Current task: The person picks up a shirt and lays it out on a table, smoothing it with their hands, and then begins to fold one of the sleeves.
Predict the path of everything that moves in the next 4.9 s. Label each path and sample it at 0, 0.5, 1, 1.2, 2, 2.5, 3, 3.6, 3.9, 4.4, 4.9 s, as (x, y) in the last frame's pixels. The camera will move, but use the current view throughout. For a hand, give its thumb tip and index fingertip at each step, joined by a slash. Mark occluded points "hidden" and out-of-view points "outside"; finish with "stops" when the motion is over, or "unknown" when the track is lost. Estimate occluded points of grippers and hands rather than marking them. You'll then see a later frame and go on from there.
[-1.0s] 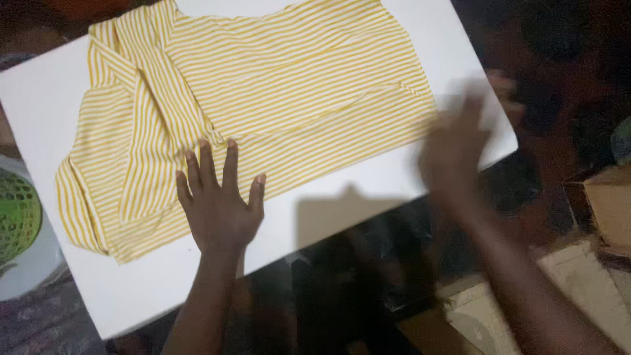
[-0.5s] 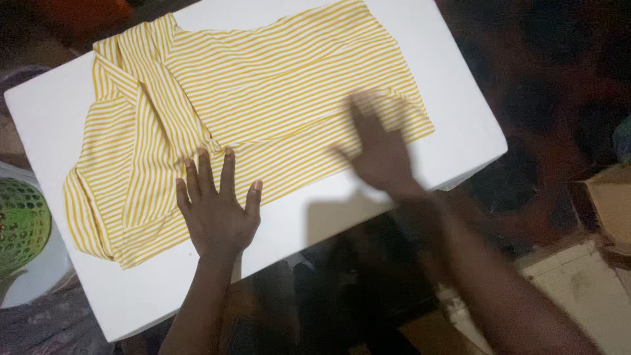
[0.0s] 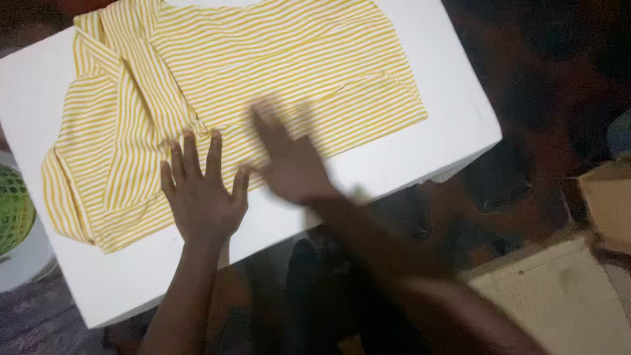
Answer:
left hand: (244, 173)/(215, 136) (244, 170)/(211, 136) (247, 169)/(213, 133) (244, 172)/(210, 137) (198, 248)/(164, 212) (144, 248)/(108, 232) (101, 234)/(92, 239) (93, 227)/(69, 225) (226, 157)/(219, 131) (244, 162)/(219, 124) (235, 161)/(212, 124)
right hand: (253, 163)/(269, 109) (380, 88)/(406, 51) (253, 171)/(263, 111) (302, 134)/(322, 80) (303, 129)/(324, 77) (305, 126)/(327, 77) (304, 126)/(327, 74) (306, 121)/(329, 71) (307, 123)/(328, 71) (361, 85)/(394, 49) (329, 117)/(354, 71)

